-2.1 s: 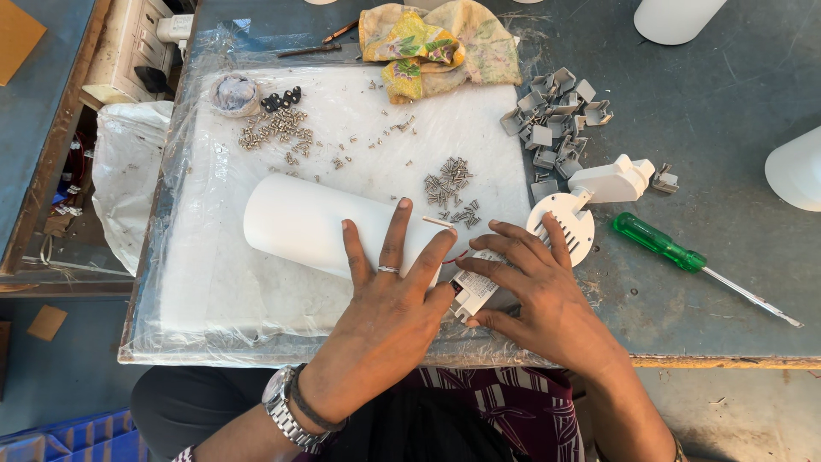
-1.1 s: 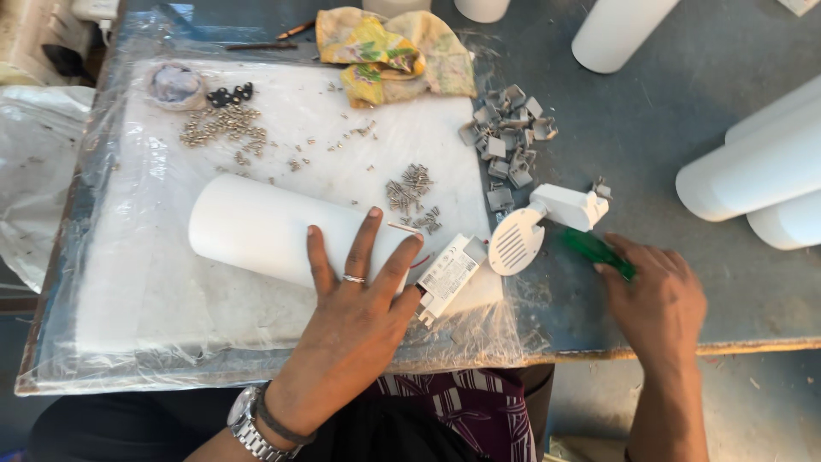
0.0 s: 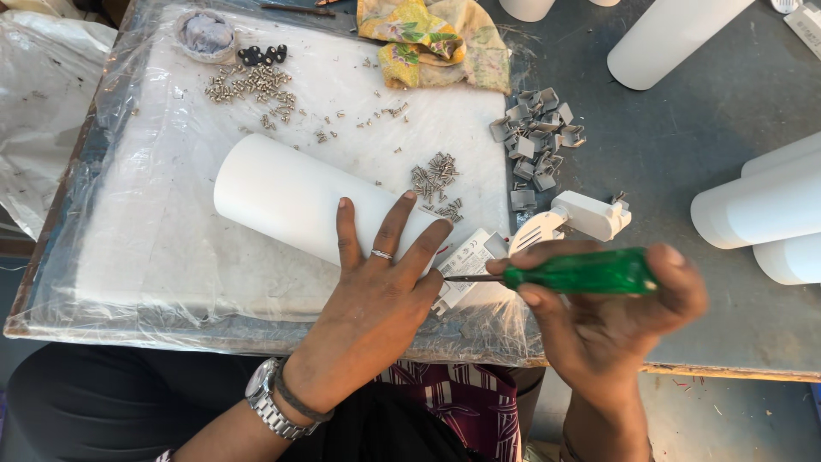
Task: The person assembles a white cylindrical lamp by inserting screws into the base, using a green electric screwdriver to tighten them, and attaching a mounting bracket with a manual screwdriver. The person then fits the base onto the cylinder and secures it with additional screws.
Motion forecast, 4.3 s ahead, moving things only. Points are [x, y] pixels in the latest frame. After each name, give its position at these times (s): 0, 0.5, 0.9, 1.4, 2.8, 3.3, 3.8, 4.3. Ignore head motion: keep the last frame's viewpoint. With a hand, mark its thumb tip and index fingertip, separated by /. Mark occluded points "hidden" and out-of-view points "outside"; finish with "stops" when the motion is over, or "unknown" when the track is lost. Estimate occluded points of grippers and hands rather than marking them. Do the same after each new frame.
white cylindrical lamp housing: [327, 208] [327, 208] [327, 208] [327, 208] [328, 190] [335, 184] stops
green-handled manual screwdriver: [545, 275] [516, 268] [510, 263] [645, 251] [515, 264] [526, 252] [504, 276] [505, 275]
white vented cap with mounting bracket: [562, 222] [562, 222] [562, 222] [562, 222] [578, 225] [591, 227] [565, 229] [564, 230]
white rectangular LED driver: [466, 268] [466, 268] [466, 268] [466, 268] [454, 267] [466, 252] [449, 284] [448, 282]
left hand: [424, 296]/[422, 293] [426, 304]/[421, 300] [416, 303]/[412, 303] [408, 288]/[417, 283] [407, 291]/[399, 288] [404, 290]/[392, 288] [423, 294]/[400, 295] [419, 297]/[403, 297]
right hand: [526, 288]/[645, 253] [493, 282]/[580, 236] [483, 273]/[559, 234] [560, 264]/[582, 237] [466, 281]/[465, 231] [478, 267]/[479, 223] [465, 299]/[456, 251] [464, 300]/[454, 249]

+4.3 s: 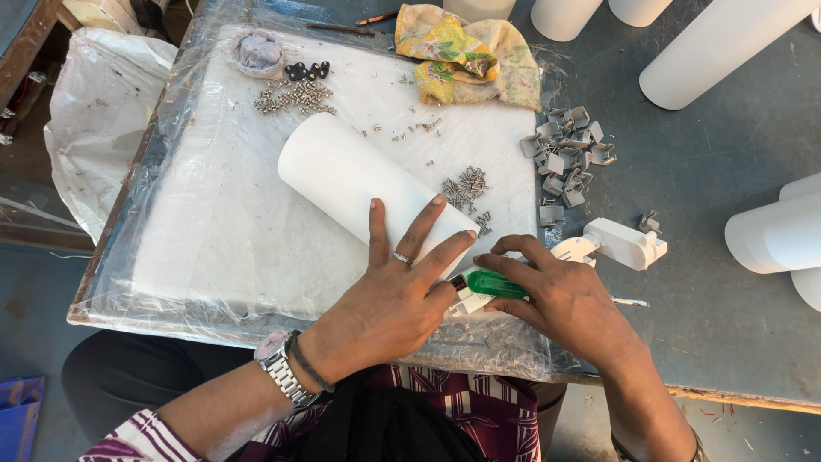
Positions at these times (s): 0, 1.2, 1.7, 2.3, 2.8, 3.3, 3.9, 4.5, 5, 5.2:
white cylindrical lamp housing: [375, 193] [368, 193] [375, 193] [373, 197] [372, 197] [376, 194] [371, 197] [371, 203] [355, 234] [345, 250]
green-handled manual screwdriver: [532, 289] [662, 331] [651, 310] [575, 278] [558, 280] [567, 300] [767, 329] [681, 261] [693, 280] [693, 280]
white rectangular LED driver: [476, 293] [492, 275] [492, 275] [492, 275] [492, 275] [492, 275] [492, 275] [492, 275] [489, 291] [491, 288]
left hand: [445, 306]/[429, 305] [449, 306]/[445, 305] [459, 305]/[447, 308] [461, 301]/[446, 313] [462, 302]/[450, 305] [455, 309]/[446, 304] [457, 313]/[448, 309] [432, 318]/[439, 301] [386, 314]/[428, 234] [387, 319]/[425, 236]
right hand: [489, 311]/[481, 261] [658, 329]/[770, 322] [620, 300]/[814, 319] [548, 286]/[660, 264] [532, 282]/[609, 259] [530, 301]/[622, 277] [733, 297]/[768, 292] [688, 282]/[702, 271] [450, 331]/[483, 273] [452, 333]/[485, 278]

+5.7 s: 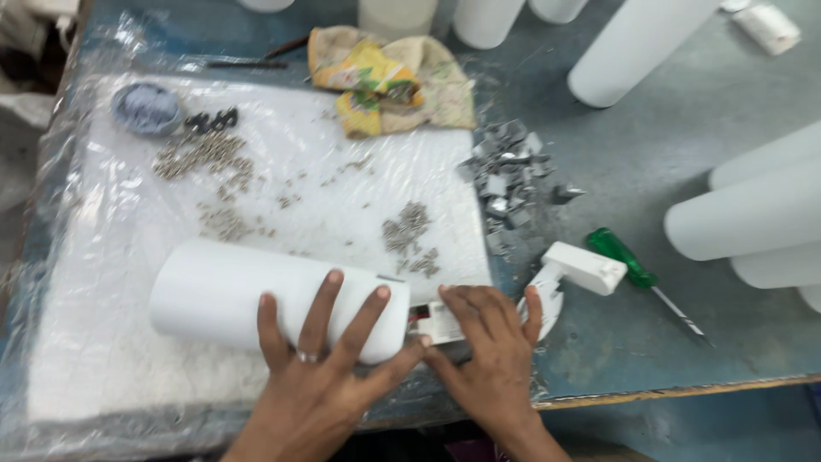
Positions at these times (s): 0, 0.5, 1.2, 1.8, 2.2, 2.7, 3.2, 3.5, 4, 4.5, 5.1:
white cylindrical lamp housing: [280, 302] [279, 308] [283, 304] [287, 291] [295, 274] [287, 295] [287, 283] [283, 287] [283, 288] [283, 290] [279, 299]
small gray plastic terminal cover: [500, 240] [499, 242] [441, 278] [460, 258] [451, 252] [443, 260] [435, 270] [436, 274] [431, 276] [435, 287] [410, 317]
left hand: [372, 358]/[412, 332] [394, 353]/[416, 332] [379, 371]/[400, 288] [383, 331]/[384, 304] [379, 309]/[375, 300] [387, 334]/[373, 311] [367, 328]/[364, 324] [365, 320]/[365, 308] [368, 333]/[370, 323] [381, 335]/[377, 338] [376, 336]/[370, 329]
right hand: [420, 345]/[445, 292] [481, 255]/[488, 228] [428, 280]/[432, 258] [437, 262]/[428, 244] [433, 258]/[426, 236] [429, 254]/[423, 234] [425, 268]/[421, 245] [423, 272]/[420, 250] [439, 274]/[419, 254] [426, 293]/[417, 262] [406, 335]/[405, 316]

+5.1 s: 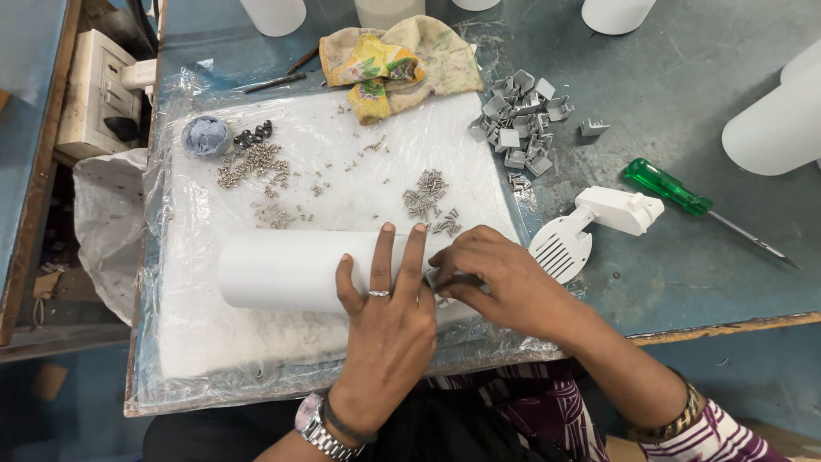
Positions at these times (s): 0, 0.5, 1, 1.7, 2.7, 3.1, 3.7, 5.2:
white vented cap with mounting bracket: [580, 227] [580, 227] [580, 227] [580, 227] [580, 227] [575, 220] [589, 218] [598, 228]
white rectangular LED driver: [449, 294] [449, 294] hidden hidden [461, 288] [468, 276] [476, 286] [484, 289]
small gray plastic terminal cover: [443, 277] [447, 271] [438, 267] hidden [462, 280] [470, 274] [486, 275] [490, 285]
left hand: [420, 303]/[414, 298] [425, 312]/[417, 294] [433, 316]/[432, 288] [447, 335]/[441, 309] [480, 332]/[467, 287] [469, 285]/[490, 280] [513, 300]/[506, 302] [513, 308]/[511, 315]
right hand: [446, 298]/[443, 280] [454, 284]/[450, 270] [452, 292]/[451, 278] [469, 289]/[466, 247] [462, 301]/[455, 257] [483, 297]/[450, 248] [477, 295]/[468, 270] [485, 311]/[484, 277]

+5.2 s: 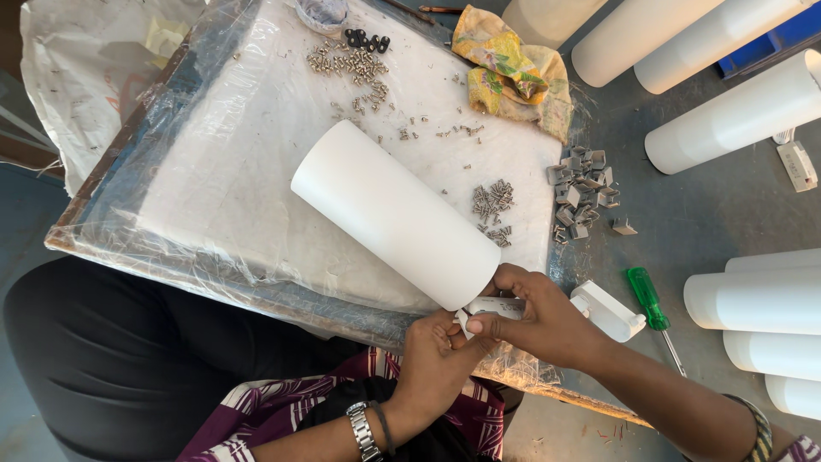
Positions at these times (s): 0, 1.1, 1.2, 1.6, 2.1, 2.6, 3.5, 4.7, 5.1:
white cylindrical lamp housing: [395, 214] [395, 214] [395, 214] [395, 214] [395, 214] [395, 214] [395, 214] [511, 252] [487, 256]
white vented cap with mounting bracket: [593, 308] [586, 317] [587, 316] [594, 316] [553, 335] [605, 311] [568, 328] [752, 113] [679, 166]
white rectangular LED driver: [494, 312] [494, 322] [494, 321] [485, 318] [487, 297] [489, 311] [475, 309] [610, 223] [554, 208]
left hand: [493, 337]/[485, 341] [496, 339]/[490, 333] [497, 340]/[489, 336] [491, 334]/[487, 332] [494, 316]/[492, 315] [494, 331]/[489, 327] [436, 339]/[436, 325] [544, 295]/[496, 114] [537, 208]/[559, 157]
right hand: [474, 329]/[474, 298] [480, 313]/[458, 301] [481, 313]/[459, 302] [470, 310]/[464, 283] [482, 310]/[479, 274] [485, 327]/[477, 284] [496, 343]/[560, 291] [718, 153]/outside [633, 215]/[695, 91]

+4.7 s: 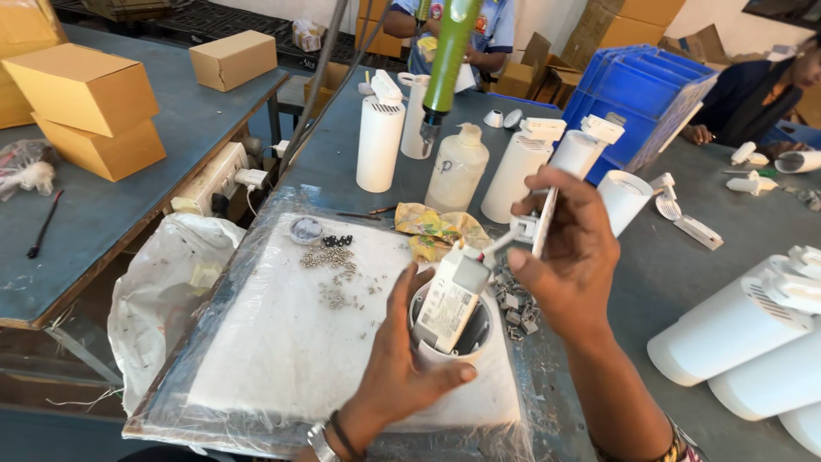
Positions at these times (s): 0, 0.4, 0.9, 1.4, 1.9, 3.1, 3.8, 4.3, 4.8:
white vented cap with mounting bracket: [539, 226] [532, 261] [503, 289] [485, 292] [460, 288] [449, 266] [450, 263] [471, 269] [504, 228]
white rectangular LED driver: [452, 299] [459, 308] [437, 329] hidden hidden [431, 336] [431, 336] [431, 336] [445, 312]
left hand: [479, 372]/[414, 264] [458, 313]/[469, 278] [440, 292]/[450, 240] [478, 224]/[504, 232] [443, 250]/[496, 209] [388, 236]/[450, 214] [439, 220]/[447, 235] [442, 263]/[446, 208] [451, 347]/[465, 316]
right hand: [510, 251]/[542, 178] [516, 298]/[505, 224] [474, 360]/[461, 267] [450, 356]/[437, 312] [434, 359]/[545, 242] [468, 301]/[475, 250] [476, 249]/[458, 223] [504, 275]/[487, 215] [550, 241]/[555, 184]

